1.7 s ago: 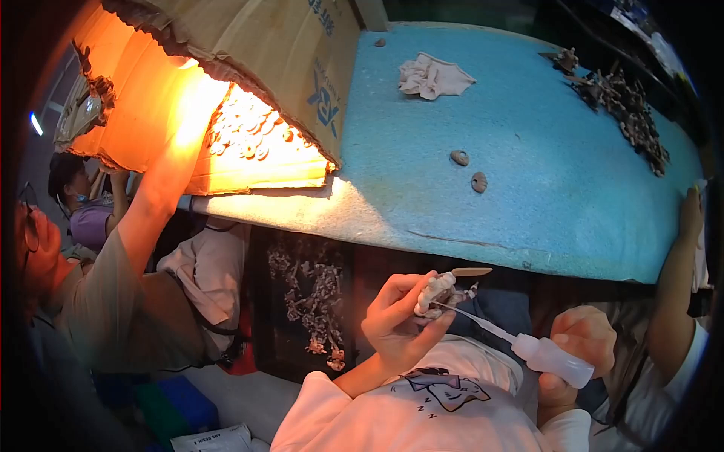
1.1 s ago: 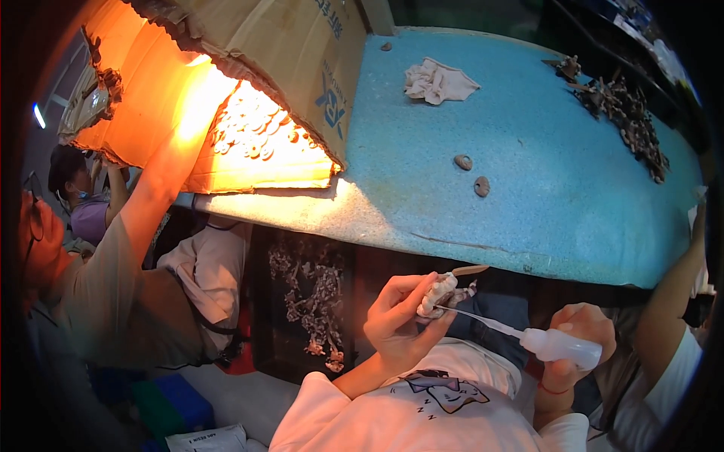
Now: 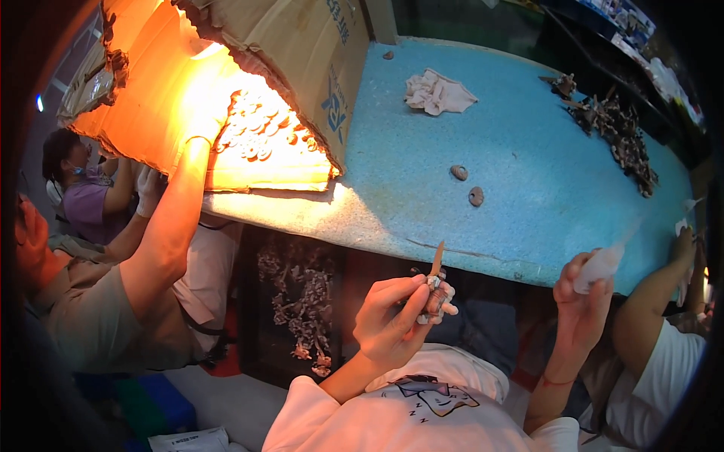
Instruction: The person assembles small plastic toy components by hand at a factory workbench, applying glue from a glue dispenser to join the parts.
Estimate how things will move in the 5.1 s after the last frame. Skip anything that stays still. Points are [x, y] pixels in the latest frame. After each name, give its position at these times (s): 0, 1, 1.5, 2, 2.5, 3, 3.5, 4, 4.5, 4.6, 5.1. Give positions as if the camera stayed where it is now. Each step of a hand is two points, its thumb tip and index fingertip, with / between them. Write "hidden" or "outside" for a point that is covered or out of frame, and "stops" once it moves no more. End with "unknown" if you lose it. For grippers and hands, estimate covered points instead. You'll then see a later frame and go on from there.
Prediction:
toy figurine with sword: [434, 298] [415, 296] [396, 283] [393, 276] [422, 280] [435, 284] [440, 288] [447, 281] [452, 285] [453, 285] [456, 289]
white glue bottle with needle tip: [597, 269] [576, 235] [544, 179] stops
small gray oval toy part: [476, 197] [476, 197] [476, 197] [476, 197] [465, 285] [457, 295] [458, 296] [460, 290] hidden hidden hidden
left hand: [428, 299]/[429, 283] [403, 293]/[403, 280] [405, 302]/[388, 270] [396, 294]/[389, 268] [419, 288]/[414, 266] [420, 288]/[426, 270] [426, 290]/[437, 276] [439, 298]/[445, 268] [441, 300]/[442, 260] [443, 301]/[445, 262] [443, 306]/[452, 263]
right hand: [606, 286]/[584, 253] [571, 254]/[581, 225] [538, 193]/[545, 175] [493, 205]/[495, 189] [473, 284]/[468, 269] [465, 297]/[459, 278] [463, 301]/[472, 280] [462, 295]/[480, 278] [462, 301]/[490, 282] [463, 301]/[490, 282] [474, 313]/[488, 280]

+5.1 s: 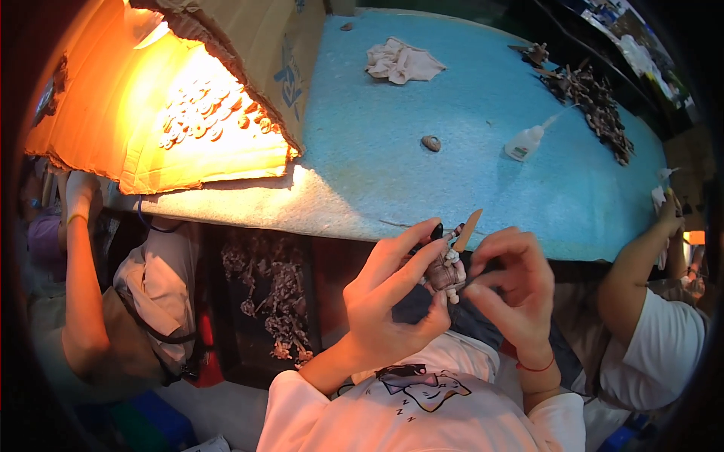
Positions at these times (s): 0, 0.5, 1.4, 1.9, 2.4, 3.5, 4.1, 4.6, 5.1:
toy figurine with sword: [446, 271] [465, 282] [467, 277] [476, 278] [477, 269] [459, 255] [499, 278] [499, 291] [501, 296]
left hand: [432, 291]/[439, 243] [445, 307]/[467, 244] [440, 308]/[469, 240] [446, 309]/[483, 237] [450, 302]/[478, 220] [443, 283]/[417, 202] [441, 261]/[497, 265] [445, 283]/[485, 276] [486, 325]/[496, 272]
right hand: [467, 296]/[480, 259] [482, 300]/[483, 238] [475, 299]/[473, 223] [487, 302]/[486, 222] [492, 299]/[483, 218] [484, 301]/[503, 204] [506, 286]/[534, 243] [506, 305]/[540, 267] [515, 311]/[547, 266]

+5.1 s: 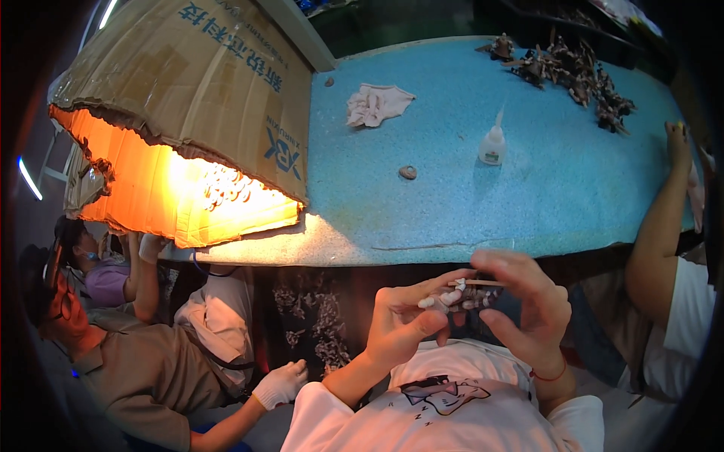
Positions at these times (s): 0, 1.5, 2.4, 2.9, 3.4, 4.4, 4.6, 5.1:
toy figurine with sword: [459, 298] [461, 312] [479, 309] [490, 292] [471, 247] [451, 236] [452, 234] [443, 235]
left hand: [437, 324]/[460, 277] [463, 328]/[457, 284] [477, 330]/[481, 293] [490, 322]/[493, 278] [472, 273]/[467, 230] [451, 263]/[440, 223] [450, 259]/[441, 218] [443, 264]/[430, 215]
right hand: [483, 312]/[492, 264] [477, 326]/[485, 241] [496, 328]/[539, 207] [505, 308]/[537, 209] [485, 254]/[490, 177] [459, 244]/[460, 174] [463, 243]/[468, 172] [450, 237]/[457, 157]

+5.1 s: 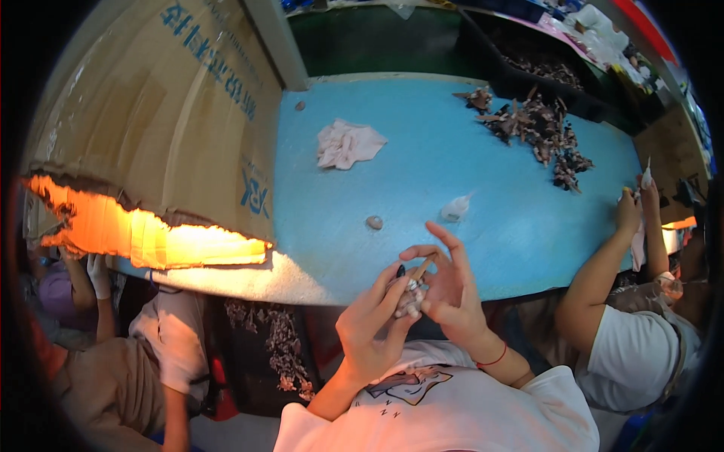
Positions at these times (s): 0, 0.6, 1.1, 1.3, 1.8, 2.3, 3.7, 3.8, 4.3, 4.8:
toy figurine with sword: [412, 297] [409, 304] [398, 304] [393, 300] [396, 300] [404, 304] stops
left hand: [408, 316]/[402, 280] [411, 323]/[399, 283] [392, 323]/[383, 283] [394, 319]/[381, 280] [395, 317]/[385, 280] [397, 319]/[385, 284] [399, 327]/[388, 285] [399, 325]/[390, 285] [394, 321]/[385, 288] [394, 321]/[383, 286]
right hand: [422, 306]/[429, 226] [425, 311]/[420, 217] [413, 312]/[401, 212] [408, 307]/[397, 209] [410, 307]/[400, 211] [414, 311]/[396, 217] [415, 315]/[403, 219] [416, 316]/[404, 220] [409, 313]/[405, 222] [407, 311]/[402, 223]

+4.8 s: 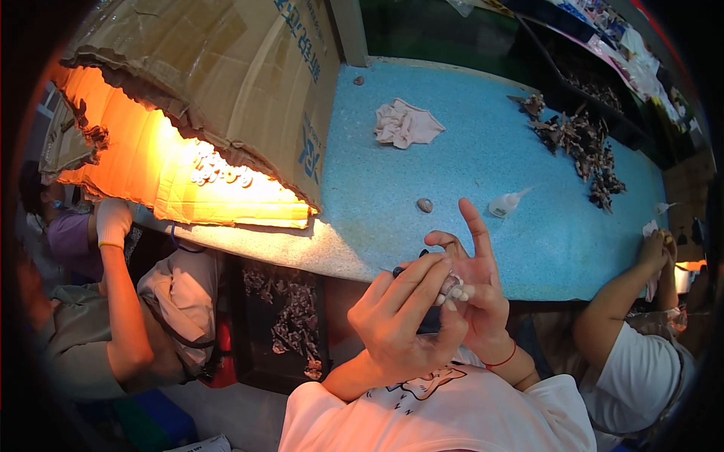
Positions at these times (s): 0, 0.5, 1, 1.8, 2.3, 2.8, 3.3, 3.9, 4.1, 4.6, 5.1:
toy figurine with sword: [452, 287] [452, 289] [452, 300] [443, 294] [444, 289] [445, 292] [437, 278] [444, 288] [456, 293] [462, 310] [458, 317]
left hand: [446, 301]/[444, 263] [437, 301]/[441, 257] [437, 316]/[441, 268] [434, 305]/[437, 264] [436, 307]/[440, 260] [434, 311]/[442, 265] [440, 296]/[426, 254] [390, 267]/[437, 277] [406, 266]/[454, 283] [420, 269]/[462, 290] [430, 278]/[465, 303]
right hand: [461, 291]/[460, 207] [460, 289]/[454, 204] [461, 301]/[455, 206] [458, 297]/[457, 209] [461, 295]/[469, 203] [458, 300]/[473, 206] [443, 291]/[454, 213] [438, 311]/[472, 255] [445, 312]/[499, 252] [442, 339]/[483, 298] [443, 343]/[496, 288]

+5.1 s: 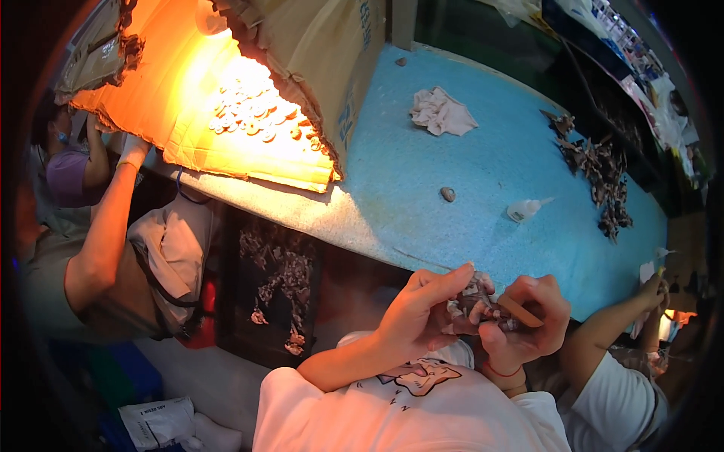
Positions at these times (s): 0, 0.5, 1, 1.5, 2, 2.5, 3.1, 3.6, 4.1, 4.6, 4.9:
toy figurine with sword: [477, 305] [473, 308] [476, 314] [437, 305] [279, 305] hidden hidden hidden hidden hidden hidden
toy figurine with sword: hidden hidden hidden hidden hidden hidden [582, 155] [578, 162] [592, 264] [451, 270] [431, 270]
left hand: [455, 262]/[483, 293] [455, 262]/[480, 294] [447, 298]/[484, 309] [431, 328]/[452, 286] [260, 302]/[275, 304] [268, 318]/[272, 314] [427, 281]/[443, 275] [441, 295]/[454, 287] [515, 292]/[527, 266] [442, 286]/[449, 258] [424, 287]/[433, 259]
right hand: [459, 330]/[522, 281] [454, 336]/[508, 302] [465, 340]/[484, 350] [450, 315]/[478, 312] [422, 280]/[418, 260] [435, 273]/[428, 261] [590, 216]/[592, 205] [569, 173]/[574, 155] [591, 290]/[593, 254] [544, 254]/[560, 229] [516, 222]/[530, 208]

